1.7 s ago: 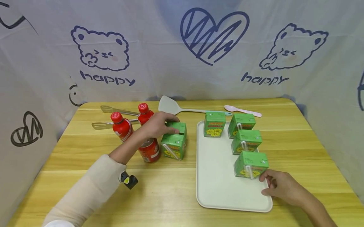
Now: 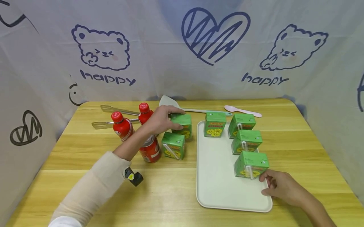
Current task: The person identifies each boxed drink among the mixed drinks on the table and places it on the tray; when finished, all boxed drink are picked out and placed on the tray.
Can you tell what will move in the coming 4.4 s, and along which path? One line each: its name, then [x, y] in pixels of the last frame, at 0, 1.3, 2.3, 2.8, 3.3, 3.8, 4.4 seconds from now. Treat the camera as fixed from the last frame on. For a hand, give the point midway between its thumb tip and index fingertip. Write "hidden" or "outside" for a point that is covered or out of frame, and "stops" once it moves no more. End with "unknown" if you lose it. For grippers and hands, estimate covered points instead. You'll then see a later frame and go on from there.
green drink carton: [181, 127] [216, 139] [218, 142] stops
left hand: [183, 120] [217, 133] [220, 135] [211, 135] [187, 135] [177, 140] [181, 141]

